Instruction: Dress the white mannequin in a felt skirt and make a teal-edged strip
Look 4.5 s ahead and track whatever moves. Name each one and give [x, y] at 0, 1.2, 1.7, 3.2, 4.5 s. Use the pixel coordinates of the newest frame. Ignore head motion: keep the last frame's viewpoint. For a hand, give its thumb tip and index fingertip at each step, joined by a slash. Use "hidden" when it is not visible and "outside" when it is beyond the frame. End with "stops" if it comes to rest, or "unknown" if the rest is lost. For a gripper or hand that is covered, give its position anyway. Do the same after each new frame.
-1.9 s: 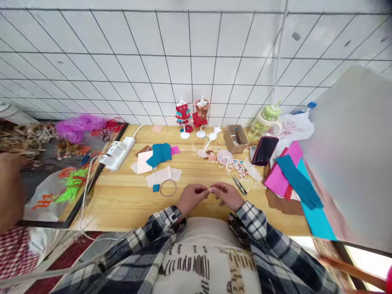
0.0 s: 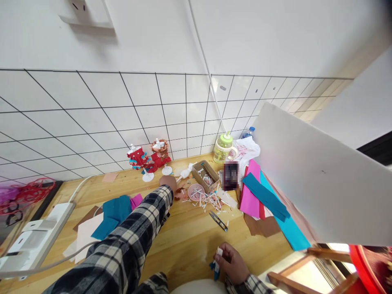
white miniature mannequin: hidden [163, 243] [162, 247] [162, 266] [169, 265]
pale pink felt skirt with teal edge: [216, 263] [191, 265] [183, 273] [179, 282] [174, 274]
right hand: [213, 254]/[219, 256] [185, 248]/[186, 239] [179, 253]/[185, 245] [175, 267]/[181, 248] [182, 269]/[186, 252]

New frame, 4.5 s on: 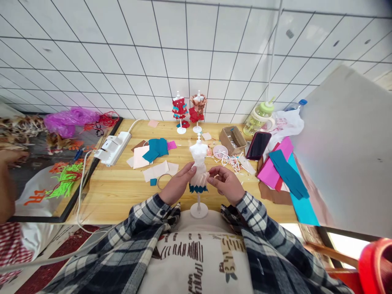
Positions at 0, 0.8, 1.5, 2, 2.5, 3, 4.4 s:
left hand: [194, 169]/[195, 162] [194, 169]/[195, 162] [195, 168]/[197, 162] [196, 168]/[201, 162] [192, 168]/[195, 163] [194, 167]/[198, 162] [202, 167]/[205, 161]
right hand: [207, 178]/[209, 174] [207, 178]/[207, 179] [207, 179]/[206, 179] [213, 174]/[213, 176] [215, 172]/[215, 174] [218, 172]/[218, 173] [215, 168]/[215, 170]

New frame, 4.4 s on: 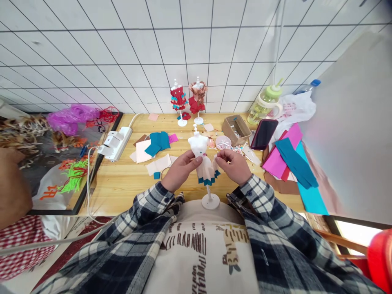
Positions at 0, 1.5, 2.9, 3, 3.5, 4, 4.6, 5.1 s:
white miniature mannequin: [203, 163] [202, 164] [207, 164] [207, 165] [205, 167] [204, 170] [201, 175] [199, 176]
pale pink felt skirt with teal edge: [207, 171] [215, 176] [215, 175] [214, 175] [211, 178] [213, 183] [212, 188] [208, 190]
left hand: [202, 159]/[206, 152] [203, 157]/[202, 151] [207, 163]/[207, 152] [205, 164]/[207, 152] [204, 165]/[206, 153] [203, 168]/[209, 151] [213, 176]/[210, 164] [208, 179]/[203, 166]
right hand: [217, 159]/[217, 161] [228, 173]/[228, 174] [222, 161]/[222, 163] [221, 163]/[221, 165] [218, 168]/[217, 170] [219, 172]/[218, 173] [216, 174]/[220, 174] [215, 191]/[217, 187]

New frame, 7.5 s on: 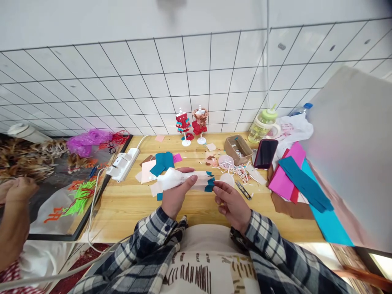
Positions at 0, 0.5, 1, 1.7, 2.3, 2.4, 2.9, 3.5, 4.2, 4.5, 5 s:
white miniature mannequin: [189, 180] [190, 180] [194, 182] [194, 183] [192, 184] [192, 186] [192, 192] [192, 189] [194, 195] [195, 202] [191, 194]
pale pink felt skirt with teal edge: [203, 181] [206, 183] [207, 190] [206, 189] [203, 189] [205, 191] [206, 191] [205, 188] [206, 191] [208, 197] [204, 191]
left hand: [195, 176]/[191, 171] [195, 176]/[187, 172] [198, 177]/[191, 176] [199, 179]/[191, 176] [200, 191]/[191, 179] [200, 195]/[192, 181] [198, 202]/[192, 187] [197, 199]/[189, 187] [198, 205]/[193, 198] [200, 214]/[195, 208] [190, 206]/[187, 182]
right hand: [213, 187]/[214, 183] [215, 192]/[217, 181] [208, 197]/[214, 177] [215, 190]/[216, 179] [220, 182]/[215, 186] [219, 182]/[215, 189] [215, 191]/[221, 191] [215, 191]/[215, 178] [218, 181]/[212, 176] [216, 187]/[211, 177] [218, 178]/[211, 175]

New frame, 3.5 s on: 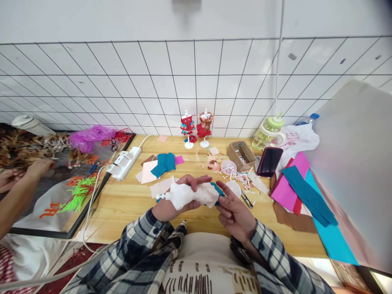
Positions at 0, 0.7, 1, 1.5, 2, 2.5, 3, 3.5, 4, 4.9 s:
white miniature mannequin: [195, 194] [198, 201] [199, 208] [194, 199] [192, 200] [194, 208] [195, 213] [192, 225] [199, 170] [193, 177]
pale pink felt skirt with teal edge: [209, 194] [210, 198] [211, 204] [209, 198] [209, 197] [211, 203] [213, 211] [216, 223] [212, 177] [208, 182]
left hand: [201, 205]/[194, 192] [203, 213]/[197, 204] [204, 222]/[198, 215] [194, 213]/[192, 188] [193, 213]/[190, 206] [188, 220]/[192, 216] [185, 227]/[190, 230] [179, 234]/[185, 239] [190, 180]/[192, 162] [199, 183]/[193, 168]
right hand: [219, 198]/[219, 184] [223, 188]/[216, 181] [221, 194]/[214, 183] [223, 185]/[215, 180] [222, 190]/[216, 181] [225, 196]/[214, 183] [223, 197]/[214, 185] [226, 207]/[215, 197] [228, 187]/[224, 185] [221, 188]/[218, 183]

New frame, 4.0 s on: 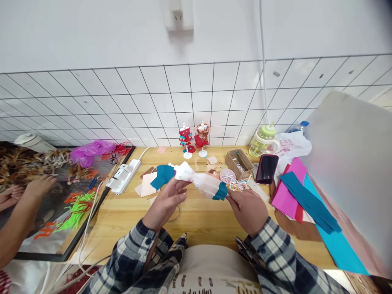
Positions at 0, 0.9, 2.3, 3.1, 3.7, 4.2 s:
white miniature mannequin: [198, 180] [193, 187] [198, 195] [199, 190] [201, 196] [203, 199]
pale pink felt skirt with teal edge: [212, 187] [208, 192] [211, 199] [212, 198] [212, 204] [213, 206]
left hand: [190, 191]/[191, 173] [198, 193]/[193, 179] [205, 204]/[196, 188] [201, 192]/[196, 184] [206, 201]/[199, 189] [210, 205]/[205, 193]
right hand: [228, 196]/[224, 194] [220, 198]/[217, 193] [217, 200]/[217, 199] [230, 194]/[230, 191] [217, 200]/[216, 197] [217, 200]/[218, 201]

